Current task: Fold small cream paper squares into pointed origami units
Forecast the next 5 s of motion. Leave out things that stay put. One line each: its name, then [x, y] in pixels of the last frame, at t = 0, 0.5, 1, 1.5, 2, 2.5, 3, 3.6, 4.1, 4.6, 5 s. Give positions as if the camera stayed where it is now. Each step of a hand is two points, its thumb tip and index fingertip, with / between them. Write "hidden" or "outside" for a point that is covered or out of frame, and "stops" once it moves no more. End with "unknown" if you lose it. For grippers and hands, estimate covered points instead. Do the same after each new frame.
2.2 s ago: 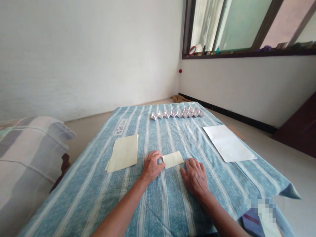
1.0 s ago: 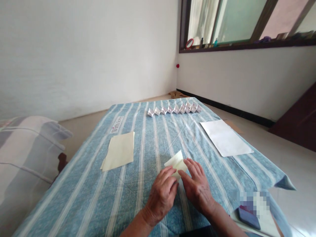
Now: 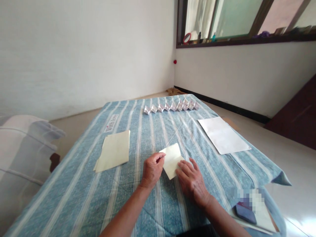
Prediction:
small folded cream paper: [171, 161] [162, 149] stops
left hand: [163, 157]/[167, 155] [154, 153]/[157, 149] [152, 154]/[155, 150] [154, 157]/[161, 156] [154, 158]/[160, 158] [152, 159]/[158, 161] [153, 158]/[158, 161] [165, 173]/[171, 174] [166, 174]/[170, 170] stops
right hand: [181, 173]/[175, 173] [170, 158]/[166, 156] [168, 160]/[165, 163] [166, 163]/[162, 163] [163, 156]/[164, 160] [164, 152]/[165, 156] [165, 153]/[166, 154] stops

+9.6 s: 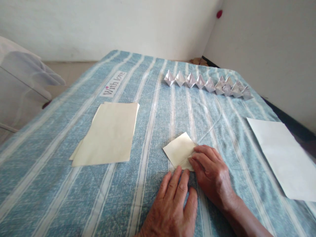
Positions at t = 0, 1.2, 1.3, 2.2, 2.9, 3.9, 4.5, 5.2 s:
left hand: [190, 203]/[193, 191] [191, 202]/[193, 190] [191, 202]/[193, 190] [188, 203]/[191, 191] [188, 201]/[191, 188] [193, 200]/[189, 183] [192, 200]/[192, 183] [191, 200]/[193, 180]
right hand: [195, 158]/[191, 162] [195, 157]/[191, 162] [195, 157]/[191, 162] [196, 158]/[191, 162] [196, 157]/[191, 162] [196, 154]/[191, 156] [197, 174]/[190, 171] [195, 195]/[184, 176]

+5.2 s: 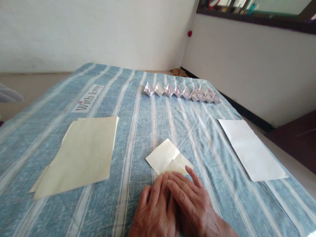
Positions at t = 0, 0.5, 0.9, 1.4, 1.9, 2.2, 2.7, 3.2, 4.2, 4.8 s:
small folded cream paper: [169, 160] [169, 159] [169, 159] [169, 159] [169, 159] [170, 159] [170, 159] [169, 160] [176, 163] [157, 170]
left hand: [176, 207]/[178, 187] [175, 205]/[176, 186] [172, 203]/[175, 186] [173, 205]/[174, 186] [172, 205]/[175, 186] [173, 205]/[175, 186] [173, 205]/[175, 185] [173, 204]/[177, 185] [169, 165]/[179, 158] [171, 158]/[168, 150]
right hand: [177, 201]/[167, 185] [177, 198]/[167, 184] [176, 198]/[165, 182] [183, 196]/[172, 185] [187, 194]/[176, 183] [178, 196]/[168, 183] [181, 194]/[170, 183] [179, 196]/[170, 179] [205, 190]/[197, 183] [204, 189]/[198, 188]

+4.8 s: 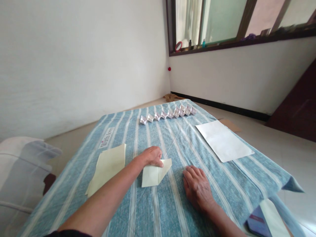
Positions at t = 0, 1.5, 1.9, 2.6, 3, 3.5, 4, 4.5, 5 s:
small folded cream paper: [156, 172] [164, 180] [164, 179] [165, 180] [165, 180] [165, 177] [166, 174] stops
left hand: [164, 162]/[162, 158] [155, 183]/[169, 178] [155, 183]/[168, 177] [156, 184]/[167, 181] [164, 204]/[169, 182] [167, 196]/[167, 187] [163, 182]/[166, 185] [162, 177]/[168, 179] [163, 181]/[166, 181]
right hand: [187, 176]/[183, 177] [178, 191]/[171, 185] [178, 191]/[172, 185] [177, 191]/[173, 180] [177, 190]/[173, 180] [175, 188]/[172, 182] [174, 183]/[171, 185] [174, 181]/[171, 184] [173, 179]/[171, 183]

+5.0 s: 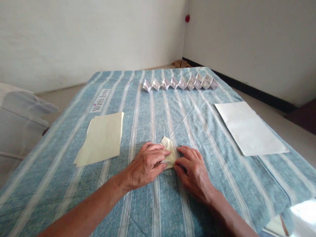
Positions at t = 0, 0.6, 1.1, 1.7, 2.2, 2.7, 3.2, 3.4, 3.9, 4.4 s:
left hand: [164, 164]/[168, 164] [163, 163]/[168, 164] [162, 160]/[162, 166] [163, 165]/[162, 168] [162, 180]/[162, 170] [162, 165]/[161, 170] [160, 164]/[164, 164] [161, 163]/[165, 162] [161, 164]/[167, 160] [160, 163]/[170, 157]
right hand: [178, 164]/[174, 168] [178, 162]/[175, 167] [182, 162]/[178, 166] [187, 167]/[179, 165] [180, 165]/[176, 169] [179, 163]/[175, 167] [179, 164]/[177, 167] [184, 170]/[178, 170] [184, 175]/[174, 168] [184, 177]/[174, 169]

